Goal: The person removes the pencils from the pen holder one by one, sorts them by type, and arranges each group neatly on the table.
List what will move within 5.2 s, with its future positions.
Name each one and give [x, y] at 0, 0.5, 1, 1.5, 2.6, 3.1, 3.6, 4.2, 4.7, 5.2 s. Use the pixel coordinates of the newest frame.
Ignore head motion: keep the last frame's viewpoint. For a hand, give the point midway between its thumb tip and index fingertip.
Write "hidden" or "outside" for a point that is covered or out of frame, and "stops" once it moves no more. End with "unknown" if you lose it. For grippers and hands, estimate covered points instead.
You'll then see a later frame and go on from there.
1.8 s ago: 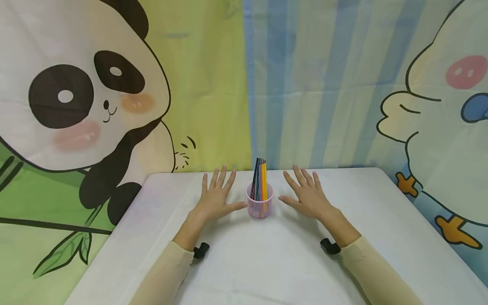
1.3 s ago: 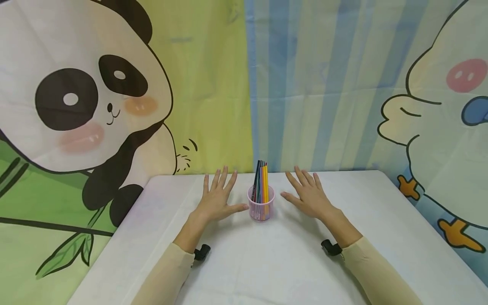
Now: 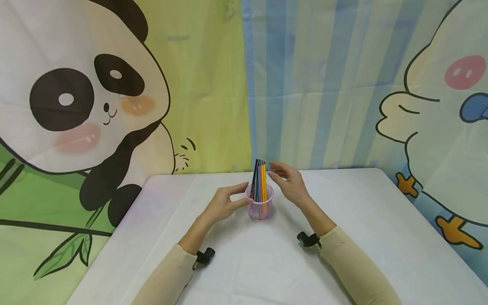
yellow pencil with blue eraser: [265, 189] [265, 189] [265, 189] [265, 189] [271, 182] [284, 170] [292, 168] [288, 182] [285, 196] [284, 213]
right hand: [267, 169] [264, 173] [263, 178] [261, 181] [270, 171] [286, 158] [292, 158] [287, 169] [280, 184] [277, 198]

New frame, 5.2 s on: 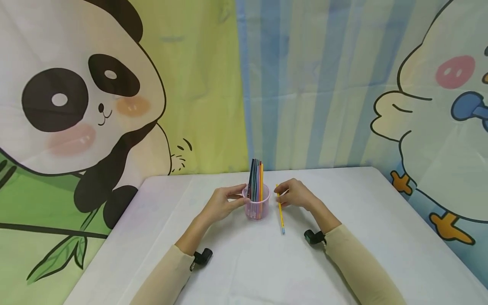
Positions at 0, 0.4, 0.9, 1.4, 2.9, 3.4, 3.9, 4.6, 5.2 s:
right hand: [274, 198] [274, 200] [274, 203] [275, 205] [272, 173] [267, 172] [264, 173] [258, 179] [258, 180]

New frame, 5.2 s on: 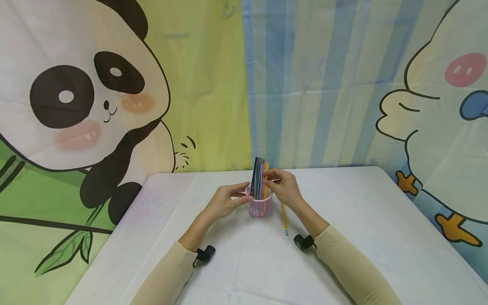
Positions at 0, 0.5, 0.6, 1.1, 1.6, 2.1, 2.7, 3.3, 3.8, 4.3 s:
yellow pencil with blue eraser: [266, 187] [269, 184] [270, 182] [273, 176] [282, 168] [289, 169] [291, 176] [290, 190] [291, 204] [291, 208]
right hand: [262, 178] [266, 173] [267, 173] [274, 163] [283, 157] [289, 156] [288, 163] [284, 178] [284, 188] [284, 194]

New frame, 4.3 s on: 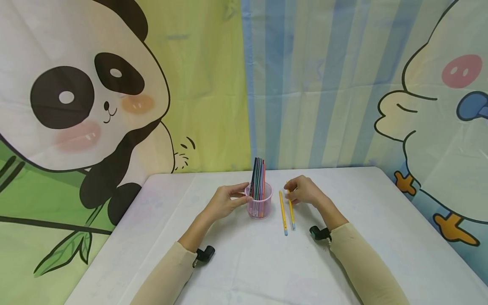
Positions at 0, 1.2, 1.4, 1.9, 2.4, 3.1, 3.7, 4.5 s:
right hand: [284, 194] [283, 202] [282, 202] [282, 203] [283, 203] [283, 199] [277, 179] [267, 172]

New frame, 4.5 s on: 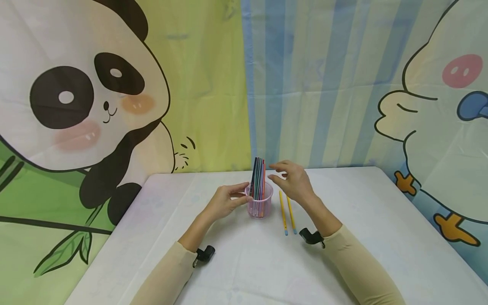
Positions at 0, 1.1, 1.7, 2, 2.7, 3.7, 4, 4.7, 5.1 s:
coral red pencil with yellow eraser: [264, 186] [264, 186] [264, 186] [264, 186] [265, 187] [266, 186] [268, 185] [281, 172] [289, 173]
right hand: [267, 172] [261, 172] [260, 176] [260, 177] [261, 179] [262, 176] [265, 172] [283, 158] [288, 160]

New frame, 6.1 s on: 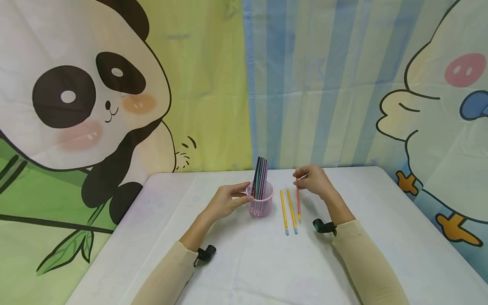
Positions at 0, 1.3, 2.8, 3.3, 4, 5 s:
coral red pencil with yellow eraser: [298, 198] [300, 211] [299, 211] [299, 211] [299, 211] hidden
right hand: [292, 180] [291, 197] [288, 186] [279, 165] [267, 170] [261, 178]

